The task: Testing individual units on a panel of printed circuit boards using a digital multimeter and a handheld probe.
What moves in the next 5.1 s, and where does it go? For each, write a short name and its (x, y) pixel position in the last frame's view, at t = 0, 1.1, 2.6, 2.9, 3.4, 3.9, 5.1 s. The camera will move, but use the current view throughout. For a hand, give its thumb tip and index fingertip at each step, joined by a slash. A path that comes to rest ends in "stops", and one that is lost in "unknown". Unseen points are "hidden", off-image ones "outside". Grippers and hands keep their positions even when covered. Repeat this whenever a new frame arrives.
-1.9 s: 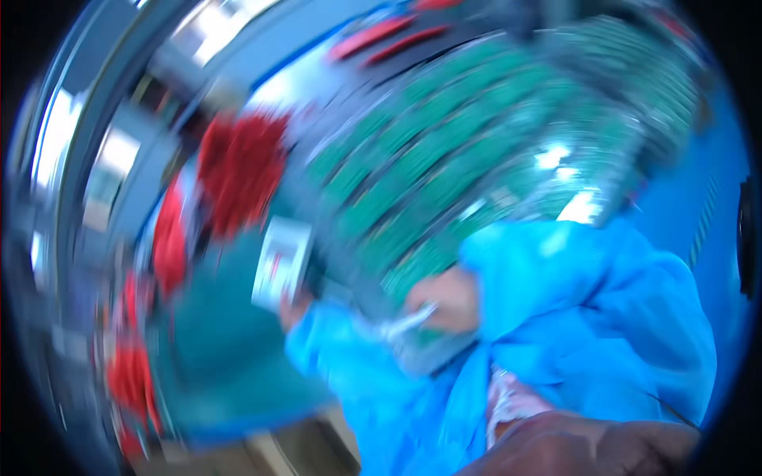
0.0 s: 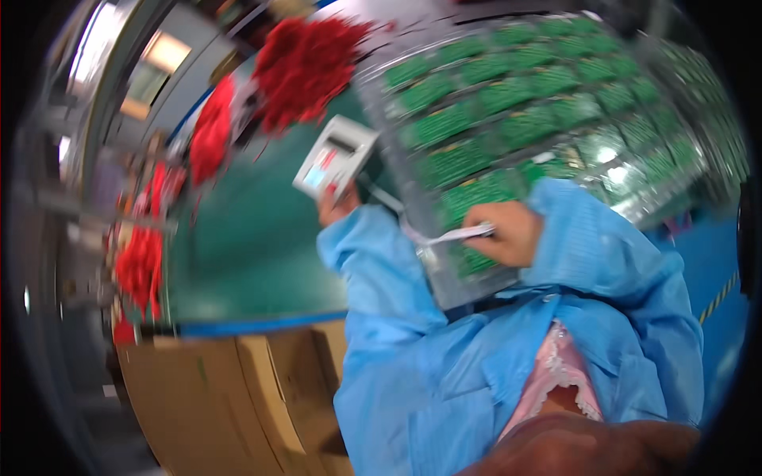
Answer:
green probe with white ribbon cable: (483, 231) (486, 169) (477, 182) (477, 183) (477, 185) (477, 185) (469, 141)
left hand: (337, 185)/(331, 178) (321, 192)/(321, 185) (327, 187)/(323, 181) (323, 185)/(321, 178) stops
right hand: (476, 243)/(472, 234) (464, 189)/(463, 185) (463, 197)/(458, 189) (464, 200)/(460, 192) (465, 199)/(460, 193) (464, 199)/(460, 192) (451, 159)/(444, 154)

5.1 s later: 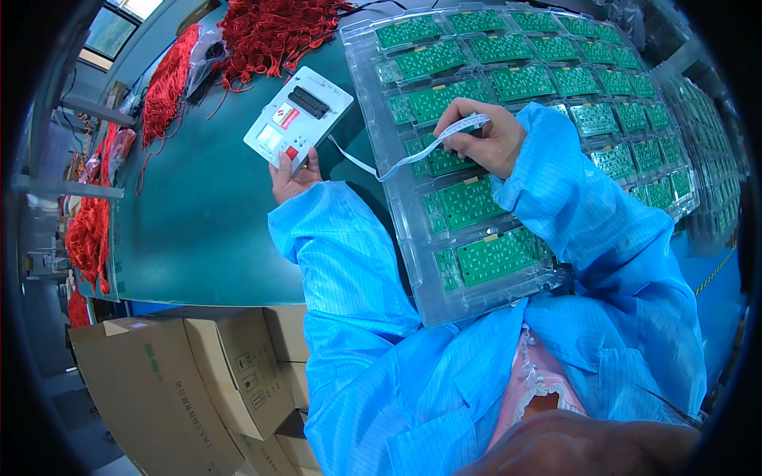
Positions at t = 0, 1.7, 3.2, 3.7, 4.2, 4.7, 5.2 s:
green probe with white ribbon cable: (477, 126) (462, 119) (452, 71) (452, 69) (450, 69) (448, 69) (443, 69)
right hand: (451, 143)/(444, 135) (439, 136)/(436, 129) (428, 87)/(428, 86) (428, 88)/(427, 88) unknown

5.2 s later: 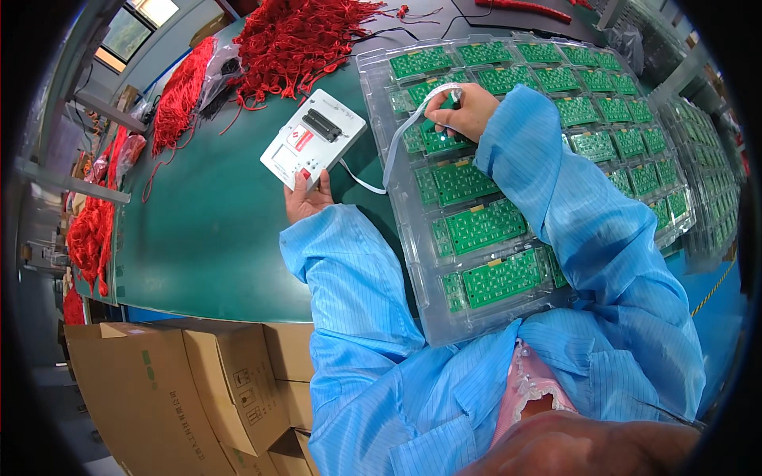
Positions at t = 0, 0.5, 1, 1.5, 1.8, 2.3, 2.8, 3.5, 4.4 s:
white tester box with red button: (313, 142) (306, 129) (312, 127) (313, 126) (312, 129) (312, 131) (312, 130) hidden (312, 126)
green probe with white ribbon cable: (452, 100) (453, 102) (456, 101) (451, 102) (447, 65) (440, 63) stops
left hand: (297, 176)/(291, 169) (293, 165)/(288, 156) stops
right hand: (434, 118)/(431, 118) (435, 118)/(432, 118) (438, 119)/(435, 118) (433, 118)/(432, 117) (430, 90)/(428, 90) (423, 77)/(422, 77) stops

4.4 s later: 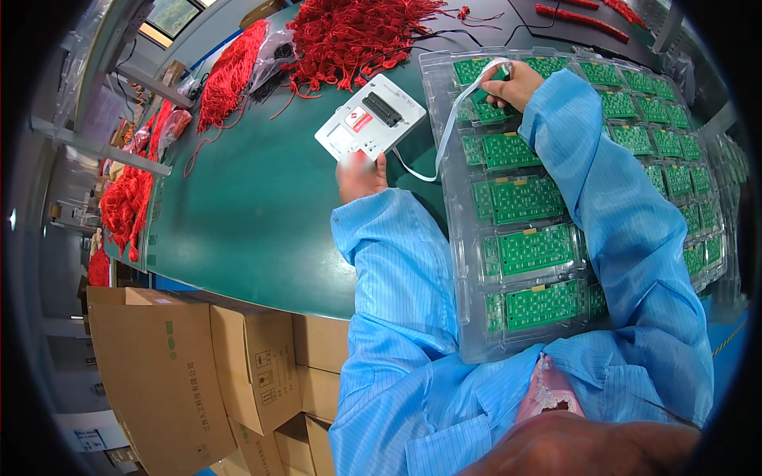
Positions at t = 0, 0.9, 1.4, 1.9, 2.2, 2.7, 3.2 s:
green probe with white ribbon cable: (501, 74) (478, 42) (480, 43) (480, 42) (472, 38) (477, 37) (478, 43)
right hand: (485, 86)/(483, 87) (466, 52)/(464, 50) stops

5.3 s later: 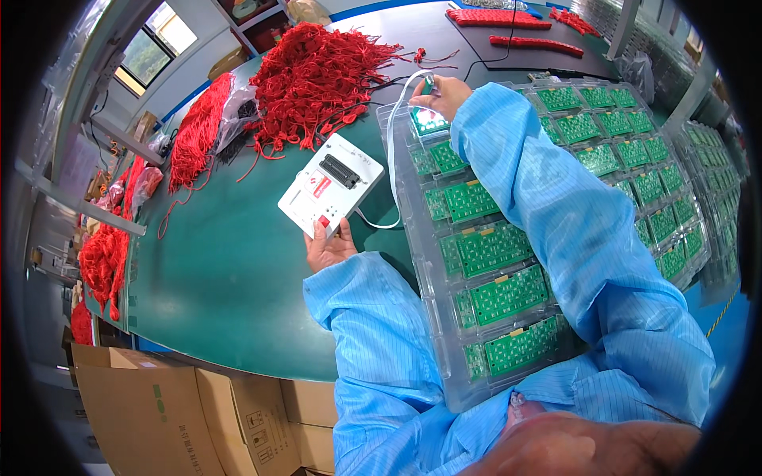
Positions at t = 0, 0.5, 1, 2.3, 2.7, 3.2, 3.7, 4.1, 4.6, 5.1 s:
green probe with white ribbon cable: (429, 87) (429, 87) (430, 88) (427, 89) (430, 88) (427, 87) (433, 67) (440, 91) (440, 90) (449, 101)

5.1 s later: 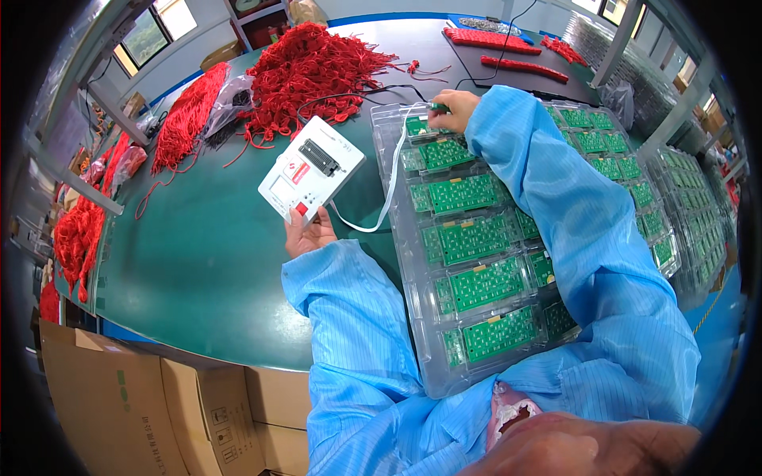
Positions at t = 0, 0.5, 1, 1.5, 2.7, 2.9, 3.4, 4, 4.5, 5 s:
green probe with white ribbon cable: (438, 108) (433, 94) (435, 99) stops
right hand: (436, 121)/(438, 120) (420, 100)/(421, 110) (418, 99)/(419, 105) (424, 113)/(425, 114) (420, 118)/(423, 119) (419, 120)/(422, 121) unknown

